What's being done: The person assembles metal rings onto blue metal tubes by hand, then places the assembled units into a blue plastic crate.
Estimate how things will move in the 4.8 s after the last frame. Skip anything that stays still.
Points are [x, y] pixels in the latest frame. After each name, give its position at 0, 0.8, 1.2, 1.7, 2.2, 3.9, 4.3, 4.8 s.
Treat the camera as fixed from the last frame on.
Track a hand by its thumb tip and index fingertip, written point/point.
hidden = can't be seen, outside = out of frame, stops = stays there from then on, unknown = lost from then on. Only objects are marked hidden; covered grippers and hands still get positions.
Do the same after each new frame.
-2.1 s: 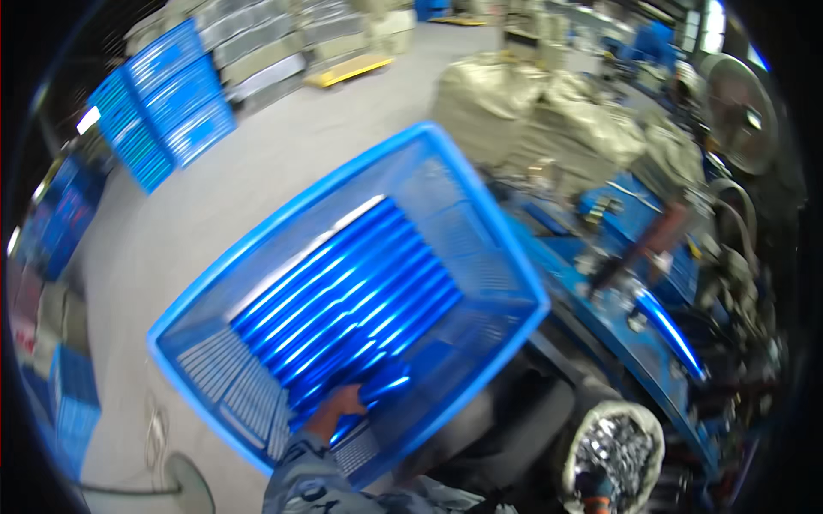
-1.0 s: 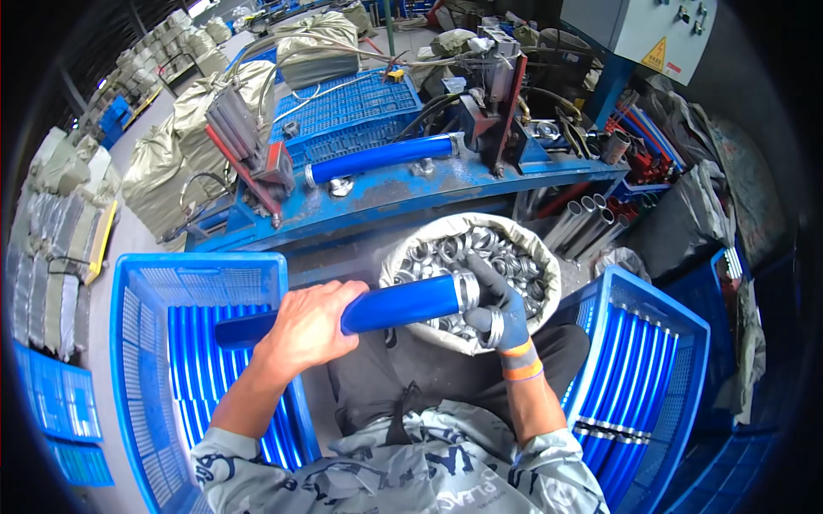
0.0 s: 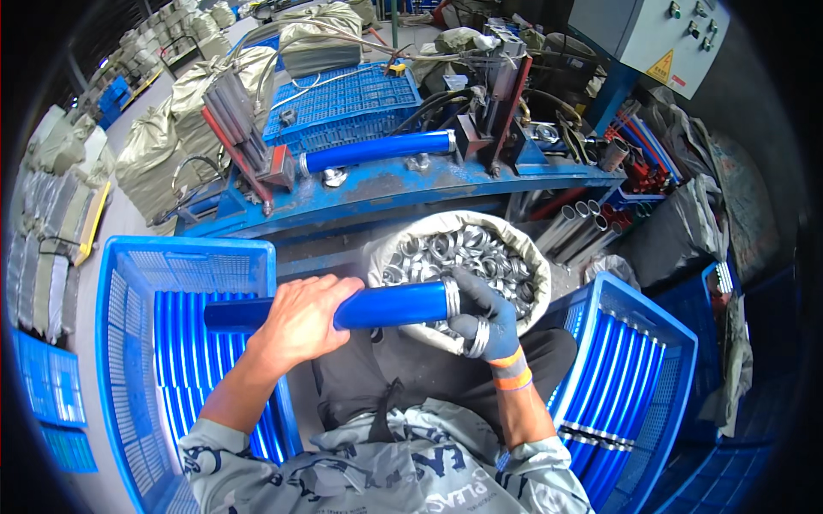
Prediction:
blue metal tube: [377, 149] [377, 149] [377, 149] [377, 149] [361, 148] [725, 400] [596, 497] [607, 498]
blue metal tube: [345, 310] [334, 302] [343, 297] [339, 283] [280, 255] [356, 143] [387, 150] [387, 150]
silver threaded ring: [453, 299] [195, 288] [193, 296] [203, 293] [203, 315] hidden hidden hidden
silver threaded ring: [478, 338] [454, 296] [447, 305] [444, 298] [371, 244] hidden hidden hidden
left hand: [342, 325]/[357, 289] [275, 295]/[293, 280] [290, 299]/[300, 278] [302, 289]/[310, 271] [246, 278]/[261, 265] [343, 136]/[354, 138] [367, 157]/[372, 165] [367, 216]/[377, 216]
right hand: [450, 328]/[457, 275] [486, 300]/[461, 290] [460, 318]/[469, 269] [451, 299]/[453, 265] [383, 155]/[385, 127] [678, 437]/[708, 425] outside/[585, 513] [593, 456]/[605, 453]

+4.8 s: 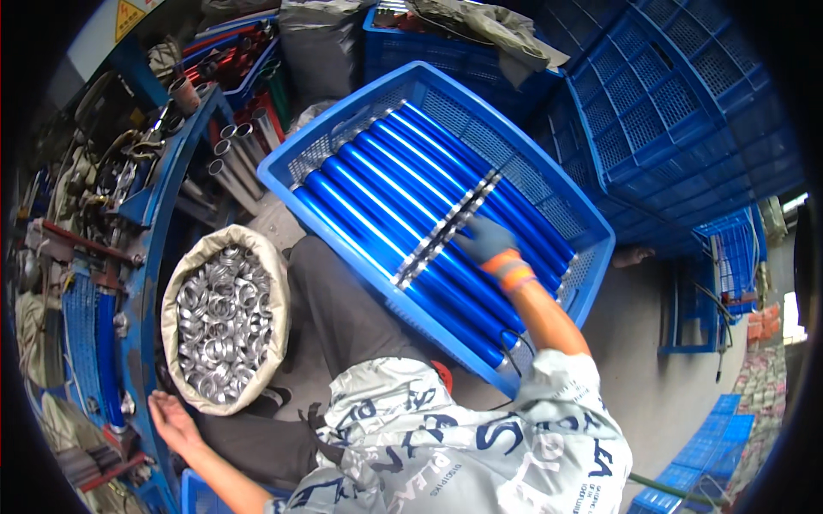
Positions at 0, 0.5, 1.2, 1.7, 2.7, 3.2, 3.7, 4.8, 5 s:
blue metal tube: [108, 360] [108, 360] [108, 360] [108, 360] [108, 360] [108, 360] [108, 360] [105, 357] [83, 390]
blue metal tube: hidden hidden outside outside [180, 476] outside [174, 487] outside [185, 512]
silver threaded ring: hidden hidden hidden [130, 432] [130, 432] [130, 432] [130, 432] [128, 407] [104, 439]
silver threaded ring: hidden hidden hidden [124, 278] [124, 278] [124, 278] [124, 278] [132, 252] [119, 266]
silver threaded ring: hidden hidden hidden hidden [188, 366] hidden outside outside outside
silver threaded ring: hidden hidden hidden hidden hidden [177, 354] [177, 386] [170, 444] [164, 431]
left hand: [154, 403]/[155, 393] [234, 498]/[229, 498] [363, 509]/outside outside [208, 482]/[173, 453] [167, 513]/[160, 501] [185, 512]/[175, 494] outside outside/[194, 512]
right hand: [453, 241]/[461, 222] [239, 369]/[231, 350] [235, 351]/[234, 334] [211, 343]/[216, 363] [199, 373]/[177, 359] [180, 329]/[173, 359] [191, 407]/[163, 370] [106, 342]/[89, 341] [87, 366]/[65, 362]

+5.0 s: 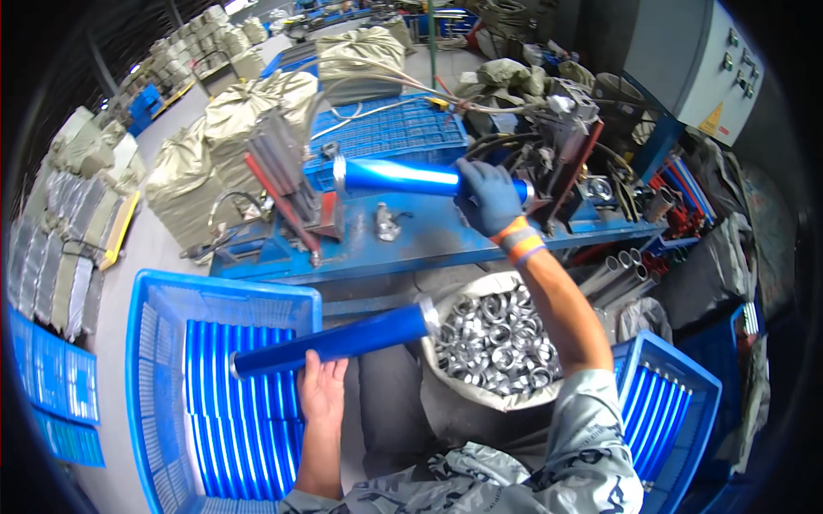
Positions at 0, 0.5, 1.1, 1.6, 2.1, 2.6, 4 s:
blue metal tube: [431, 180] [724, 313] [682, 469] outside outside hidden hidden
blue metal tube: [334, 344] [435, 201] [400, 176] [441, 199] stops
silver threaded ring: [339, 173] [789, 228] [723, 424] hidden hidden hidden hidden
silver threaded ring: [529, 193] [624, 396] outside hidden hidden hidden hidden
silver threaded ring: [235, 365] [345, 213] hidden hidden hidden hidden [363, 212]
silver threaded ring: [430, 317] [519, 194] hidden hidden hidden hidden hidden
left hand: [312, 351]/[322, 337] [432, 193]/[425, 200] [419, 177]/[429, 183] [438, 216]/[449, 216] [472, 276]/[487, 272] [462, 321]/[471, 304] [313, 470]/[298, 464]
right hand: [471, 198]/[470, 163] [685, 362]/[699, 329] [649, 501]/[673, 491] outside outside outside [502, 386]/[506, 370]

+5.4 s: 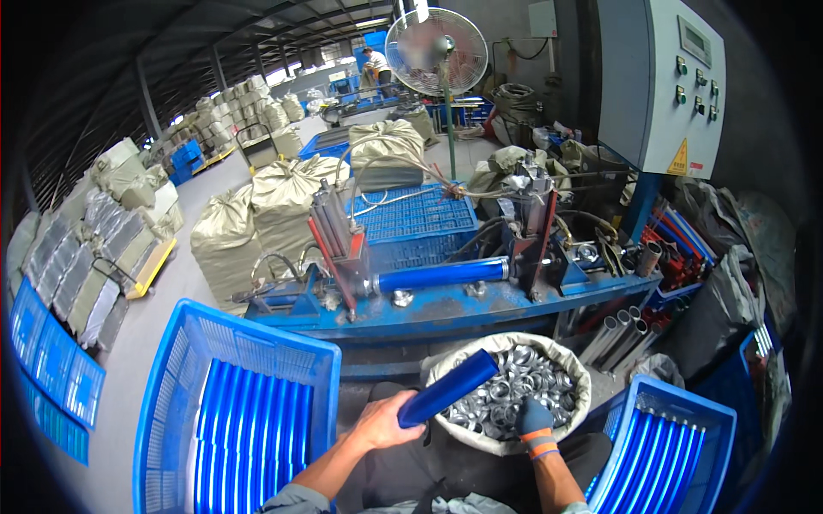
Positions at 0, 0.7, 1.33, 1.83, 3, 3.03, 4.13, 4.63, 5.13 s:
blue metal tube: [431, 401] [432, 411] [432, 407] [422, 418] [363, 406] [359, 409] [395, 404] [379, 371] [366, 361]
silver threaded ring: [377, 283] [377, 283] [377, 283] [377, 283] [377, 283] [377, 283] [377, 283] [377, 283] [364, 254]
silver threaded ring: [505, 267] [505, 267] [505, 267] [505, 267] [505, 267] [505, 267] [505, 267] [505, 267] [534, 324]
silver threaded ring: hidden hidden [522, 397] [514, 408] [282, 387] [277, 397] [297, 391] [302, 381] [279, 365]
silver threaded ring: hidden hidden hidden hidden hidden hidden [485, 395] [454, 345] [440, 330]
left hand: [426, 431]/[416, 393] [425, 440]/[420, 405] [418, 421]/[427, 393] [408, 430]/[421, 404] [383, 408]/[386, 396] [377, 408]/[383, 398] [384, 403]/[386, 391] [352, 370]/[368, 365] [342, 364]/[353, 359]
right hand: [524, 410]/[525, 404] [520, 409]/[527, 412] [532, 409]/[521, 388] [510, 428]/[516, 391] [478, 415]/[480, 401] [477, 414]/[479, 401] [489, 408]/[488, 390] [494, 326]/[493, 312] [463, 278]/[462, 257]

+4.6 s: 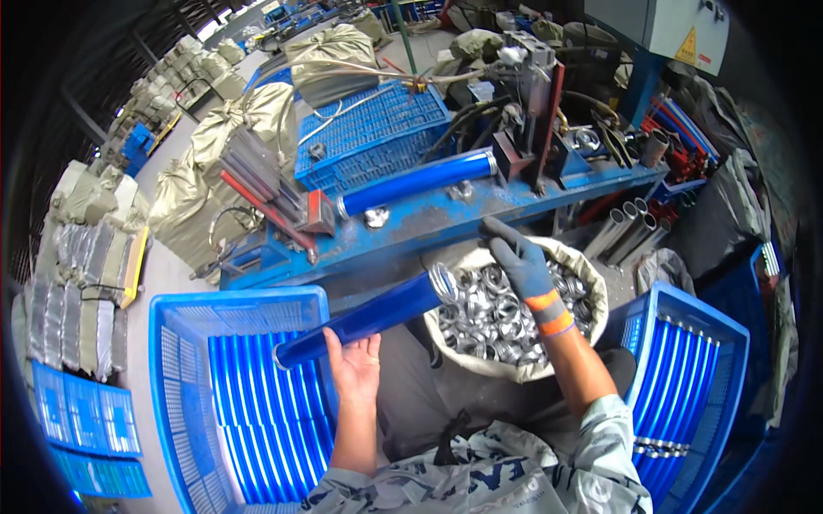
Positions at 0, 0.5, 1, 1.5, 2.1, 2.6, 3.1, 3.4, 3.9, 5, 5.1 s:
blue metal tube: [418, 181] [400, 172] [664, 227] [614, 239] [473, 329] [480, 313] [474, 318] [439, 331] [608, 504] hidden hidden
blue metal tube: [360, 323] [343, 315] [405, 179] [403, 182] [413, 181] stops
silver threaded ring: [342, 207] [319, 177] [700, 111] [637, 123] [431, 206] [457, 245] [444, 241] [371, 224] hidden hidden hidden
silver threaded ring: [492, 162] [540, 230] [590, 321] [555, 349] [511, 466] hidden hidden hidden hidden hidden hidden
silver threaded ring: [279, 357] [251, 350] [321, 205] [326, 212] [338, 210] stops
silver threaded ring: [444, 284] [428, 272] [488, 158] [483, 160] [494, 177] stops
left hand: [327, 332]/[346, 317] [315, 326]/[327, 314] [402, 171]/[403, 179] [401, 175]/[405, 187] [439, 286]/[474, 261] [505, 346]/[485, 299] [485, 335]/[468, 293] [432, 302]/[455, 276] [533, 360]/[538, 341] [329, 418]/[316, 416] [340, 449]/[322, 447]
right hand: [492, 243]/[487, 222] [441, 181]/[436, 155] [632, 273]/[623, 243] [586, 301]/[578, 274] [528, 421]/[462, 394] [475, 391]/[504, 355] [474, 421]/[492, 378] [507, 453]/[511, 404] outside [493, 341]/[484, 323] [495, 332]/[495, 315]

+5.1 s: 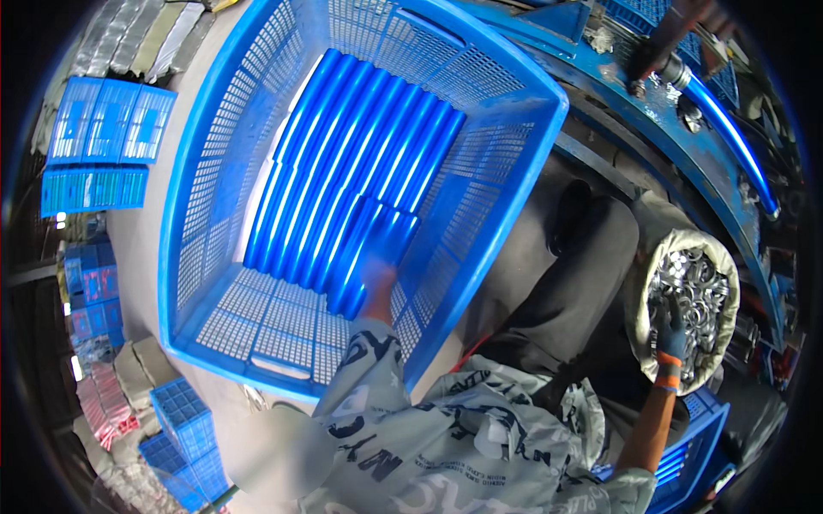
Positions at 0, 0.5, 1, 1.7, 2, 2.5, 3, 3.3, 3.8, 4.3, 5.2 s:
blue metal tube: hidden hidden [335, 280] [500, 188] [712, 306] [735, 347] [702, 379] [698, 372] [678, 365] [722, 322] [718, 342]
blue metal tube: hidden hidden [369, 283] [492, 218] [696, 330] [704, 345] stops
silver threaded ring: hidden hidden hidden hidden hidden [705, 392] [719, 407] [715, 402] [724, 374] hidden [753, 303]
left hand: [398, 264]/[376, 247] [374, 273]/[345, 257] [374, 310]/[369, 289] [485, 257]/[473, 176] [677, 343]/[724, 298] [716, 361]/[750, 330] [681, 386]/[721, 367] [674, 382]/[718, 361] [655, 382]/[699, 347] [695, 394]/[715, 318] [729, 345]/[728, 289]
right hand: [664, 310]/[671, 294] [655, 303]/[669, 286] [660, 288]/[664, 282] [685, 342]/[680, 350] [699, 374]/[697, 361] [710, 418]/[712, 375] [708, 427]/[734, 382] [697, 420]/[728, 385] [720, 332]/[733, 314] [711, 298]/[714, 293] [725, 421]/[750, 366]

